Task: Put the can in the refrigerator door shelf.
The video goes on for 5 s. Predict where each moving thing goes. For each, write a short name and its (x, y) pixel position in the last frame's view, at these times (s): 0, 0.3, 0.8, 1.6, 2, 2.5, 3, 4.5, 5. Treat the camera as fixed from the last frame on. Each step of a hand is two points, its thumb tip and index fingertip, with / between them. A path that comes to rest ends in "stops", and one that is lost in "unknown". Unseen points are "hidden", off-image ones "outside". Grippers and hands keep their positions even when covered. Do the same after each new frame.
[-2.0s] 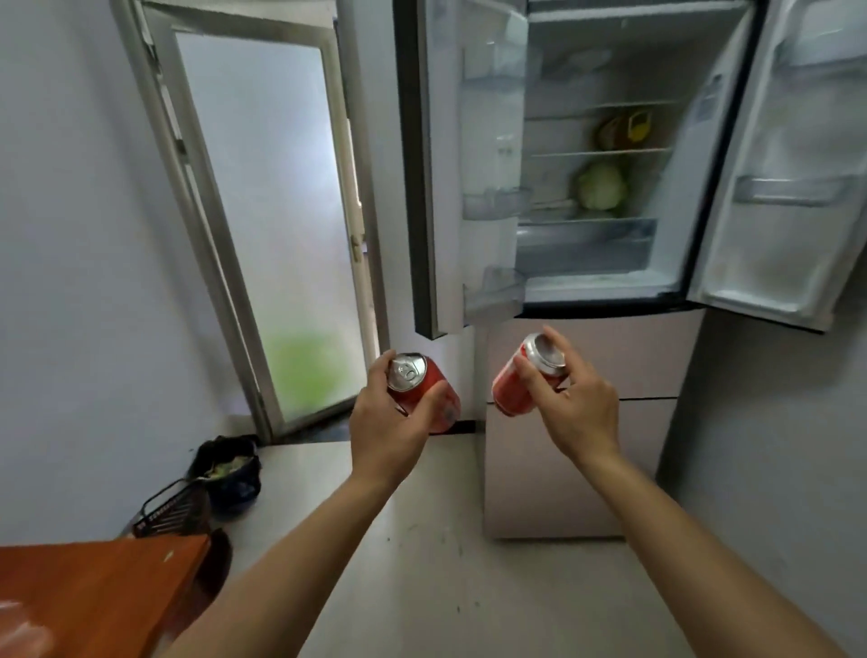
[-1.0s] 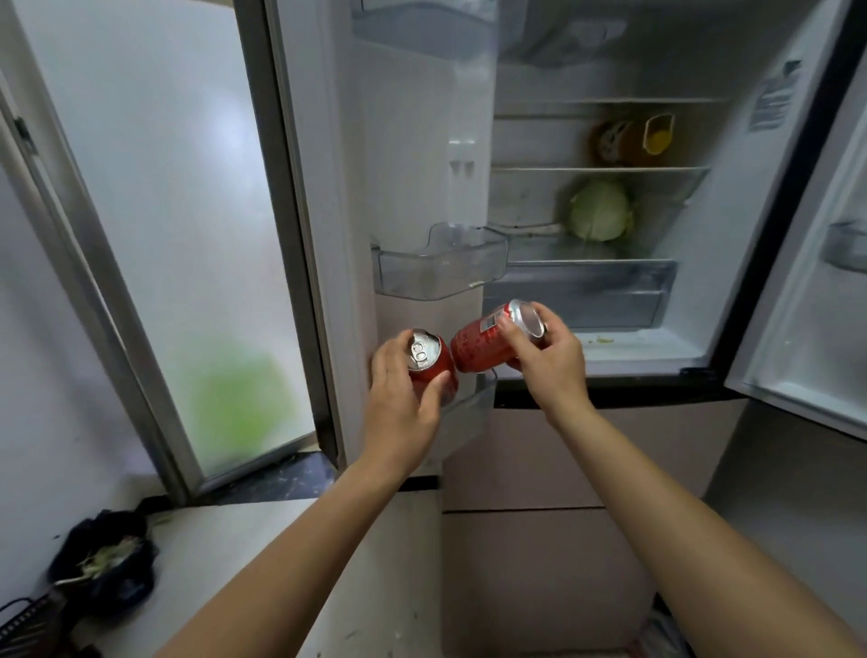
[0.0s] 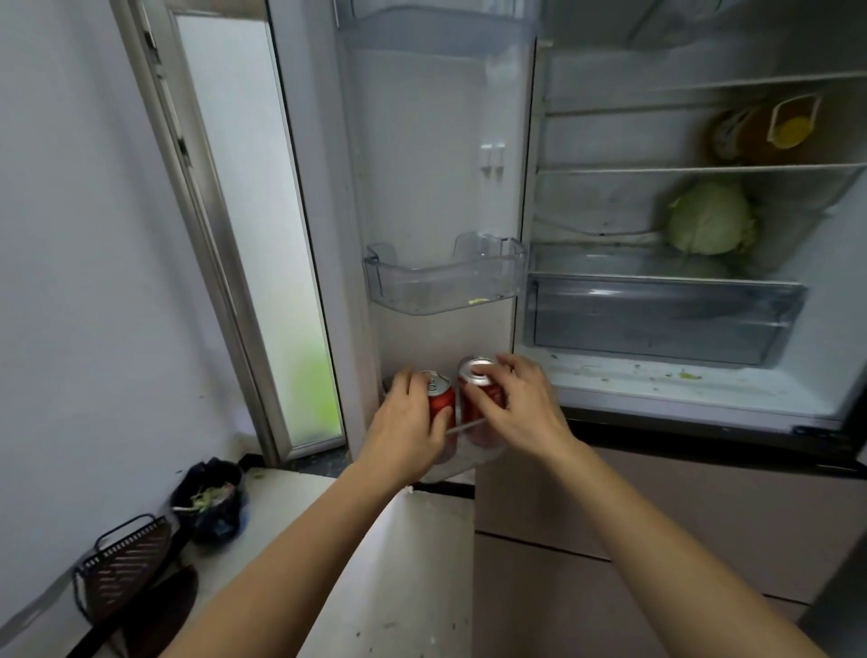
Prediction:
left hand: (445, 407)/(429, 382) (432, 431)/(418, 393) (156, 638)/(118, 591) unknown
right hand: (470, 387)/(477, 367) (492, 400)/(503, 359) (304, 540)/(325, 471) unknown

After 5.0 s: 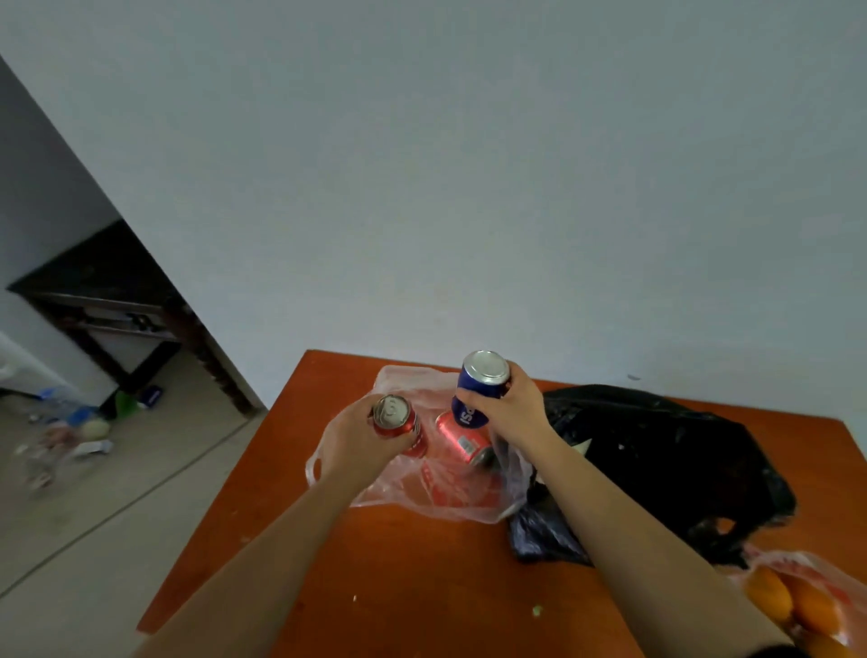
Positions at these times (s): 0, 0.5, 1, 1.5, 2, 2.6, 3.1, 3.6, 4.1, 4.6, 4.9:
red Coca-Cola can: (398, 425) (438, 341) outside hidden hidden hidden hidden hidden hidden hidden hidden
blue Pepsi can: (480, 388) (552, 367) outside hidden hidden hidden hidden hidden hidden hidden hidden
left hand: (422, 439)/(398, 405) (463, 349)/(432, 311) outside unknown
right hand: (460, 396)/(489, 366) (521, 364)/(566, 340) outside unknown

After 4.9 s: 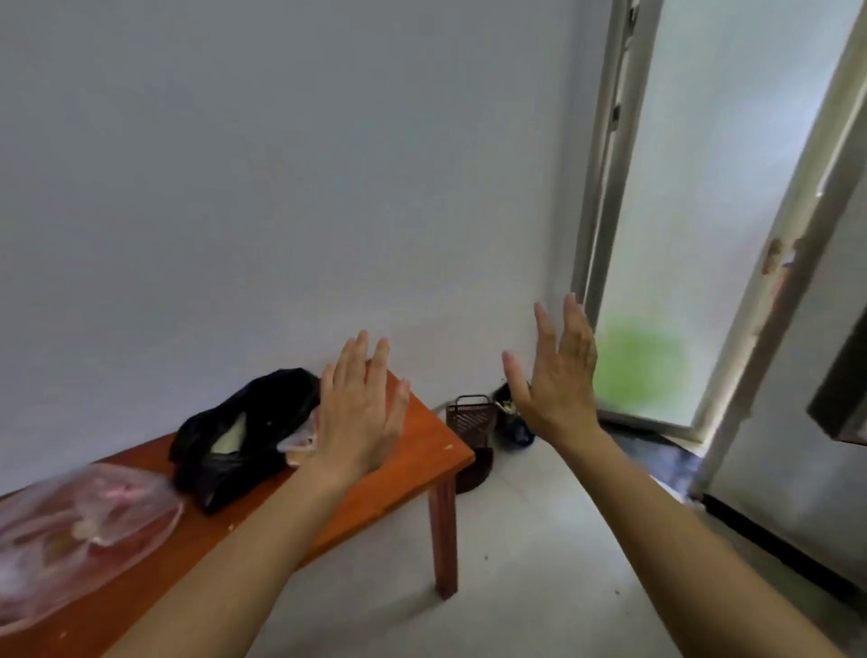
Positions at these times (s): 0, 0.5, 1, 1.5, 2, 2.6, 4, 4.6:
red soda can: hidden (128, 493) (128, 493) (124, 486) (152, 504) (120, 481) (726, 543) outside
clear plastic bag with red print: (79, 540) (79, 540) (70, 529) (95, 530) (116, 549) (86, 558) hidden hidden
left hand: (403, 379)/(381, 343) (88, 498)/(98, 495) (0, 509)/(19, 497) (46, 487)/(65, 470) (99, 512)/(99, 505) (75, 511)/(85, 504) (585, 440)/(611, 474) outside
right hand: (508, 354)/(539, 307) (200, 418)/(210, 382) (75, 470)/(56, 484) (109, 471)/(111, 462) (130, 492)/(156, 473) (106, 467)/(123, 463) (736, 568)/(831, 549) unknown

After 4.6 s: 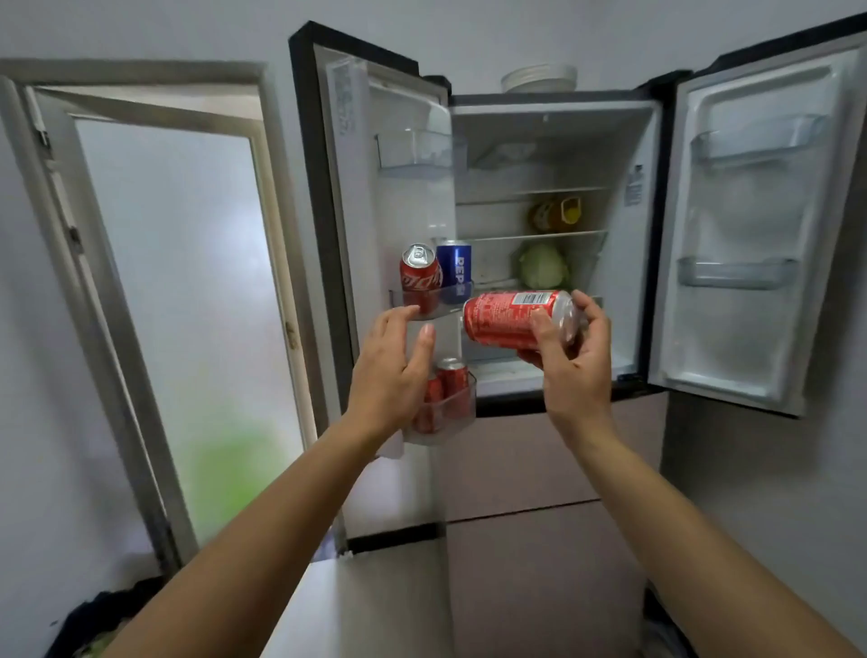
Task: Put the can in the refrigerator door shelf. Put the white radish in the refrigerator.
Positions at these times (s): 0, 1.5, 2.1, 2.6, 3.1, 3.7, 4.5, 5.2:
red soda can: (520, 319) (423, 144) stops
left hand: (431, 326)/(422, 306) (372, 204)/(357, 159) (375, 204)/(358, 160) (381, 230)/(366, 191) (280, 437)/(240, 409) unknown
right hand: (542, 316)/(571, 292) (409, 147)/(400, 125) (423, 105)/(410, 124) (441, 258)/(438, 229) (376, 352)/(390, 304) outside unknown

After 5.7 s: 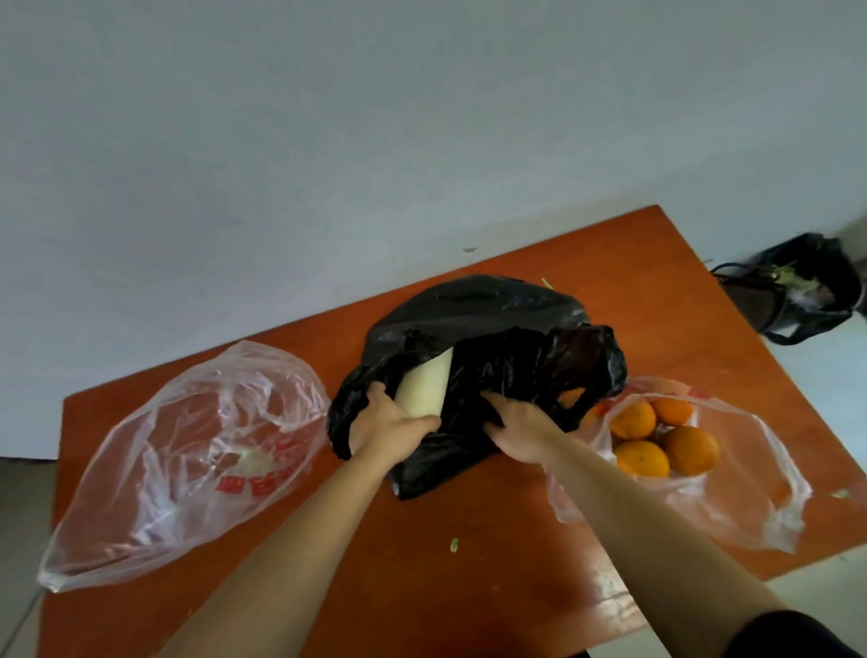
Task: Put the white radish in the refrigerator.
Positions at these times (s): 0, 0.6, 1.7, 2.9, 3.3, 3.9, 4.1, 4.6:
white radish: (424, 388) (522, 382) hidden hidden hidden hidden hidden hidden
black plastic bag: (474, 380) (648, 486) stops
left hand: (438, 416)/(378, 382) (501, 459)/(472, 386) unknown
right hand: (487, 422)/(481, 389) (537, 335)/(548, 331) unknown

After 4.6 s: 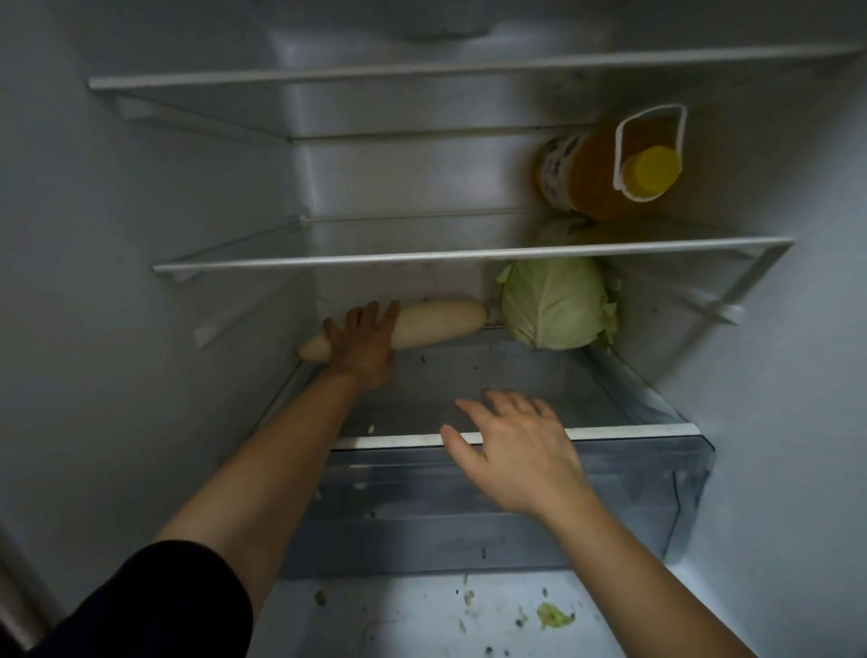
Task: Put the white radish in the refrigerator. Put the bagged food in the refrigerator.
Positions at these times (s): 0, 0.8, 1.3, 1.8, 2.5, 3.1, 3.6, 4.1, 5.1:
left hand: (386, 355)/(392, 301) (353, 450)/(336, 438) outside unknown
right hand: (449, 429)/(459, 396) (458, 443)/(483, 453) (448, 644)/(488, 524) unknown

